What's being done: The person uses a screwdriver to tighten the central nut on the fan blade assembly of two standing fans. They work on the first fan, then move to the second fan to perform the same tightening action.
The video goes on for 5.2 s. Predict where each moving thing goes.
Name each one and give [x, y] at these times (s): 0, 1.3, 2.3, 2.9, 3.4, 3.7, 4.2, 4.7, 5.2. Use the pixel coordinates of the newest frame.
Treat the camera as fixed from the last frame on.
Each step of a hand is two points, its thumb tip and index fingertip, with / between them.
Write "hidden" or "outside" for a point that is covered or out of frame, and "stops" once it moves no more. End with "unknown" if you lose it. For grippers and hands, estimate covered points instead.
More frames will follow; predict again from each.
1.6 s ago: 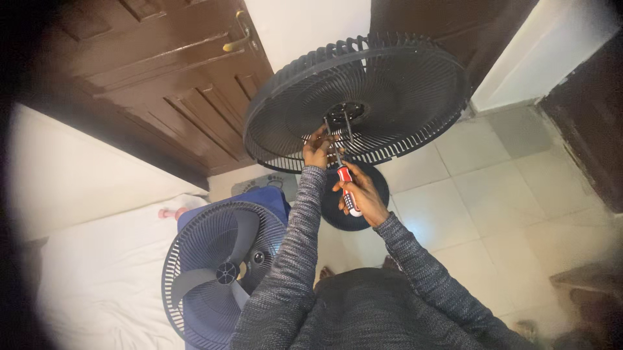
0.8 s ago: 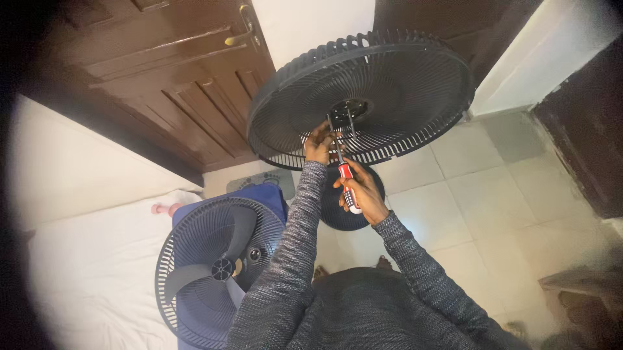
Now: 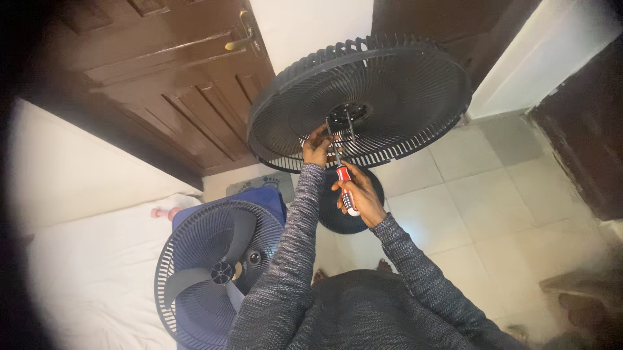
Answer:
red and white flag-patterned screwdriver: [343, 173] [342, 171] [345, 168] [334, 162] [336, 163] [336, 163] [342, 169] stops
left hand: [328, 139]/[326, 125] [330, 138]/[326, 125] [330, 135]/[330, 126] [329, 130]/[329, 123] [333, 136]/[337, 131] [332, 136]/[337, 132] [334, 143]/[328, 127] [334, 141]/[326, 122] [332, 141]/[326, 122]
right hand: [342, 181]/[340, 162] [345, 176]/[337, 162] [357, 172]/[344, 171] [345, 173]/[331, 171] [339, 171]/[333, 173] [347, 168]/[336, 169] [353, 178]/[343, 179] stops

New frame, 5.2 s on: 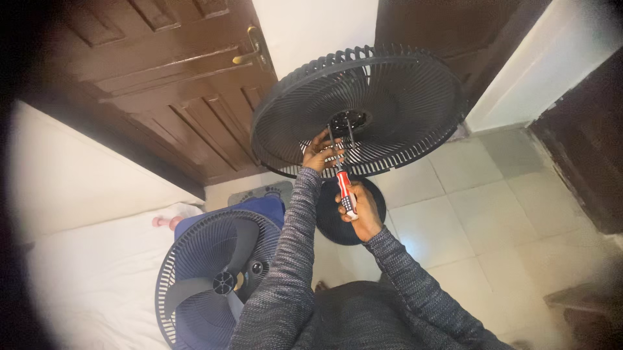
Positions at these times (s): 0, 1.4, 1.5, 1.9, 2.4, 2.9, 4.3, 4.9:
red and white flag-patterned screwdriver: [343, 177] [342, 177] [342, 177] [340, 174] [336, 167] [338, 167] [338, 159] [338, 157]
black standing fan head with rear grille: [354, 114] [354, 113] [353, 114] [353, 110] [350, 105] [354, 102] stops
left hand: [333, 149]/[328, 131] [332, 150]/[327, 131] [332, 150]/[328, 132] [332, 149]/[327, 134] [334, 151]/[334, 148] [335, 161]/[337, 155] [336, 156]/[334, 149] [337, 155]/[339, 150]
right hand: [351, 187]/[344, 186] [351, 186]/[345, 186] [350, 186]/[346, 186] [343, 182]/[342, 183] [342, 181]/[338, 174] [346, 181]/[342, 168] [352, 170]/[341, 161] [344, 170]/[342, 161]

